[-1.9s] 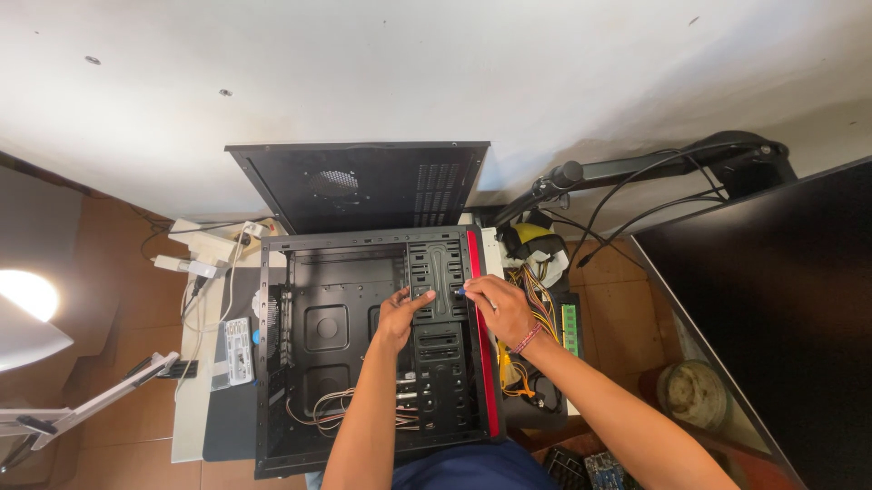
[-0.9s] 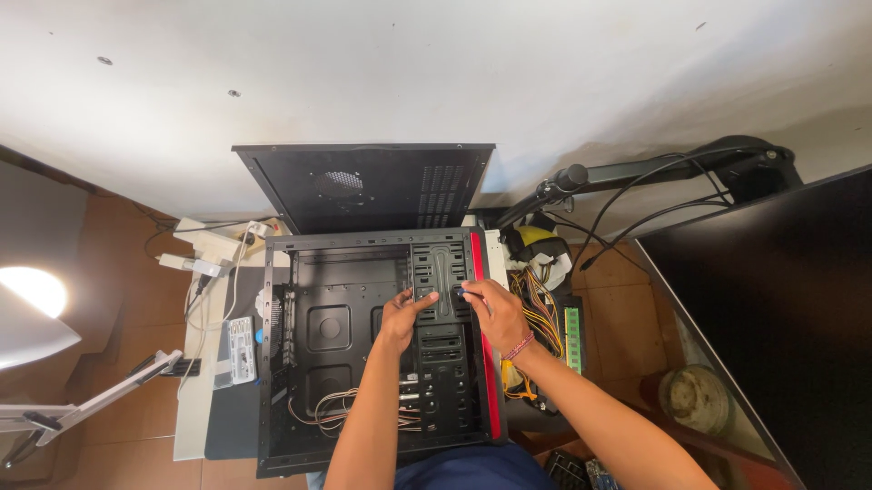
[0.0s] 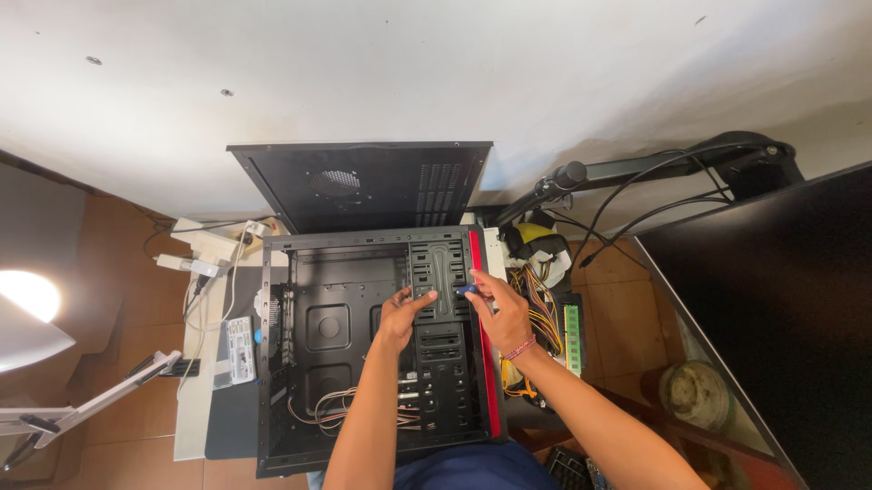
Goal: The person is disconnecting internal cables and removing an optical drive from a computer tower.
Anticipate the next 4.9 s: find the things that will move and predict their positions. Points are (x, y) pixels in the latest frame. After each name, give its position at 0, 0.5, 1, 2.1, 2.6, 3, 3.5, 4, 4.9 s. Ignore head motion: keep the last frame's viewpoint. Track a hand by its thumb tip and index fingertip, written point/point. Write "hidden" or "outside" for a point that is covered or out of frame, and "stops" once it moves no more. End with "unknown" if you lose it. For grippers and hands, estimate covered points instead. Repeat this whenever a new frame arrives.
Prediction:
right hand: (469, 295)/(474, 272) (477, 297)/(463, 284) (462, 296)/(465, 283) (461, 293)/(465, 281) (469, 294)/(473, 296) (476, 296)/(466, 291) (470, 297)/(462, 292) (469, 296)/(471, 285) (463, 298)/(474, 299)

